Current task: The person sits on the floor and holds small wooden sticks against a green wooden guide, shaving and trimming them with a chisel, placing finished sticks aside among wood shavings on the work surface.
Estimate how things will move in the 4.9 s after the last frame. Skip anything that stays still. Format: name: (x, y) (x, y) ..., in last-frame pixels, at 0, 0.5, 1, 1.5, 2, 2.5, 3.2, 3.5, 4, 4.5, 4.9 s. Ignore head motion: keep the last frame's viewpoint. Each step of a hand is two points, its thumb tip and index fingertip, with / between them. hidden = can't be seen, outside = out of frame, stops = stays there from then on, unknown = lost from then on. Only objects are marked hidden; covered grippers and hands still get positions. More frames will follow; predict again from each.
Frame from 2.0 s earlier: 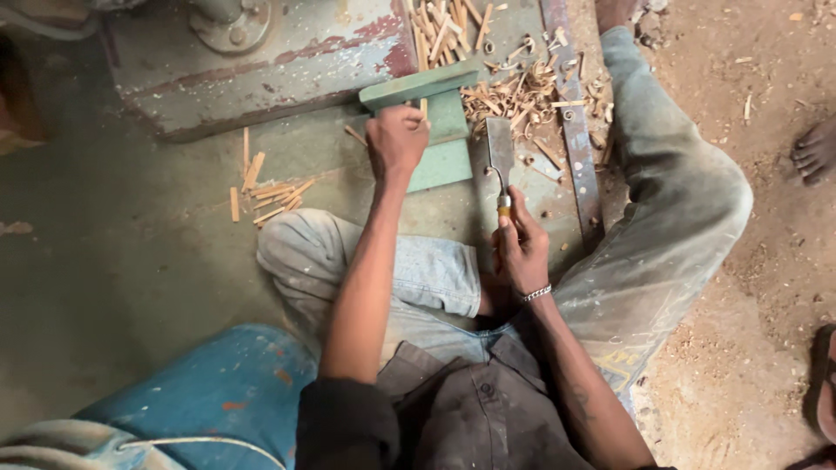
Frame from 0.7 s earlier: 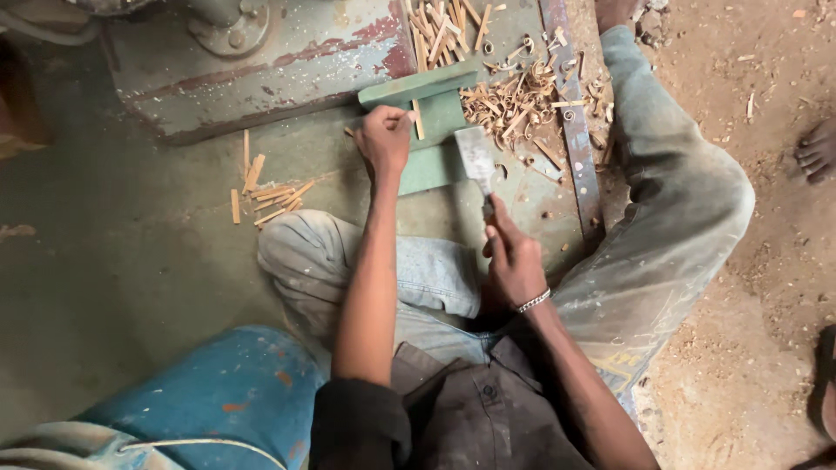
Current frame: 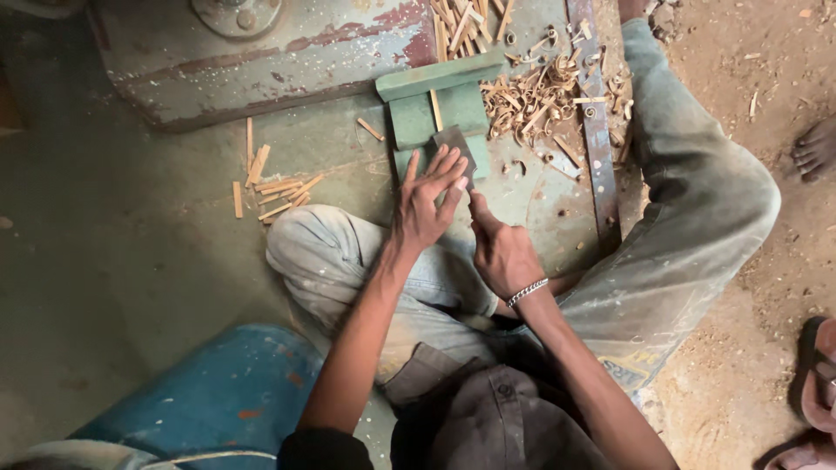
wide chisel with yellow handle: (468, 187) (463, 171) (450, 145) (467, 181) (463, 169) (450, 144) (459, 173) (453, 147) (498, 176) (494, 180) (464, 188)
left hand: (461, 183)/(464, 161) (456, 167)/(460, 148) (461, 128)/(454, 107) (466, 173)/(460, 146) (456, 163)/(456, 141) (441, 124)/(439, 103) (461, 161)/(460, 141) (458, 137)/(456, 121) (445, 108)/(433, 103) (423, 95)/(418, 101) (465, 174)/(465, 148)
right hand: (477, 228)/(473, 192) (468, 213)/(467, 177) (450, 177)/(453, 145) (480, 221)/(479, 191) (476, 219)/(475, 187) (460, 180)/(463, 153) (470, 215)/(471, 180) (462, 200)/(460, 165) (506, 218)/(510, 187) (503, 225)/(508, 191) (477, 229)/(477, 192)

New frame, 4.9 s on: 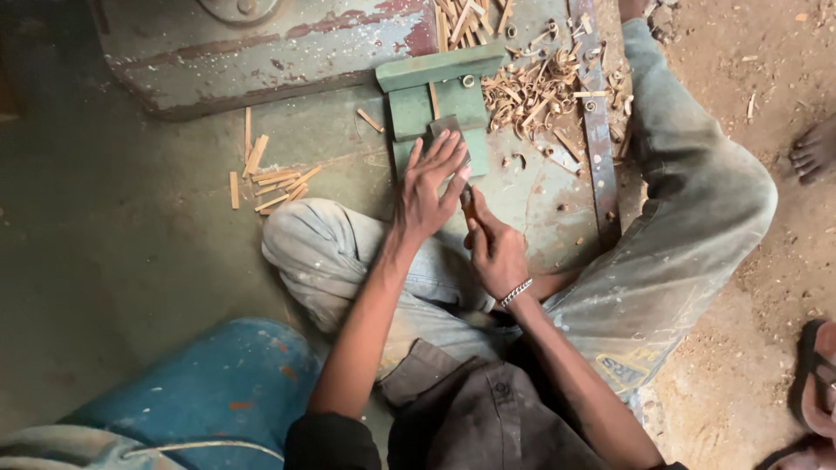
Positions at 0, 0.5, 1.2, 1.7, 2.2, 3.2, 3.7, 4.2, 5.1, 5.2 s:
wide chisel with yellow handle: (462, 183) (458, 168) (466, 181) (454, 152) (508, 152) (545, 161) (541, 163) (540, 163) (540, 166) (529, 164)
small flat wooden stick: hidden hidden hidden hidden hidden hidden hidden (355, 142) (421, 105) (420, 103)
left hand: (464, 169)/(464, 143) (458, 154)/(461, 136) (463, 183)/(459, 155) (454, 154)/(452, 132) (411, 114)/(428, 98) (373, 21)/(364, 11) (302, 183)/(288, 161) (349, 135)/(346, 131) (412, 88)/(413, 90) (413, 84)/(414, 87)
right hand: (476, 224)/(476, 187) (471, 215)/(471, 176) (475, 223)/(479, 184) (469, 199)/(466, 163) (518, 195)/(522, 164) (542, 200)/(553, 169) (541, 199)/(553, 167) (535, 202)/(550, 169) (531, 203)/(550, 170) (523, 205)/(537, 173)

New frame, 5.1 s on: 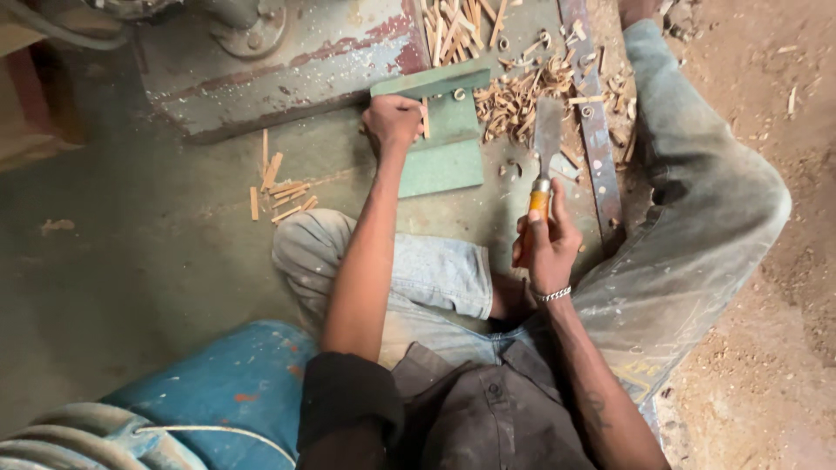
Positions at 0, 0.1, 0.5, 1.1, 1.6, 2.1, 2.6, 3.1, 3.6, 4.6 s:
wide chisel with yellow handle: (543, 174) (533, 172) (467, 198) (456, 194) (460, 178) (453, 167) (459, 196) (456, 159) (460, 195) (477, 175)
left hand: (419, 103)/(421, 105) (421, 100)/(421, 102) (434, 159)/(430, 144) (453, 187)/(453, 163) (455, 166)/(458, 147) (450, 159)/(450, 132) (457, 189)/(459, 165) (460, 146)/(460, 125) (459, 185)/(462, 161) (426, 125)/(428, 112)
right hand: (534, 211)/(555, 177) (527, 213)/(543, 180) (479, 240)/(484, 202) (466, 238)/(467, 197) (469, 221)/(470, 186) (460, 210)/(468, 175) (469, 241)/(472, 205) (460, 195)/(462, 160) (469, 236)/(471, 201) (483, 212)/(489, 179)

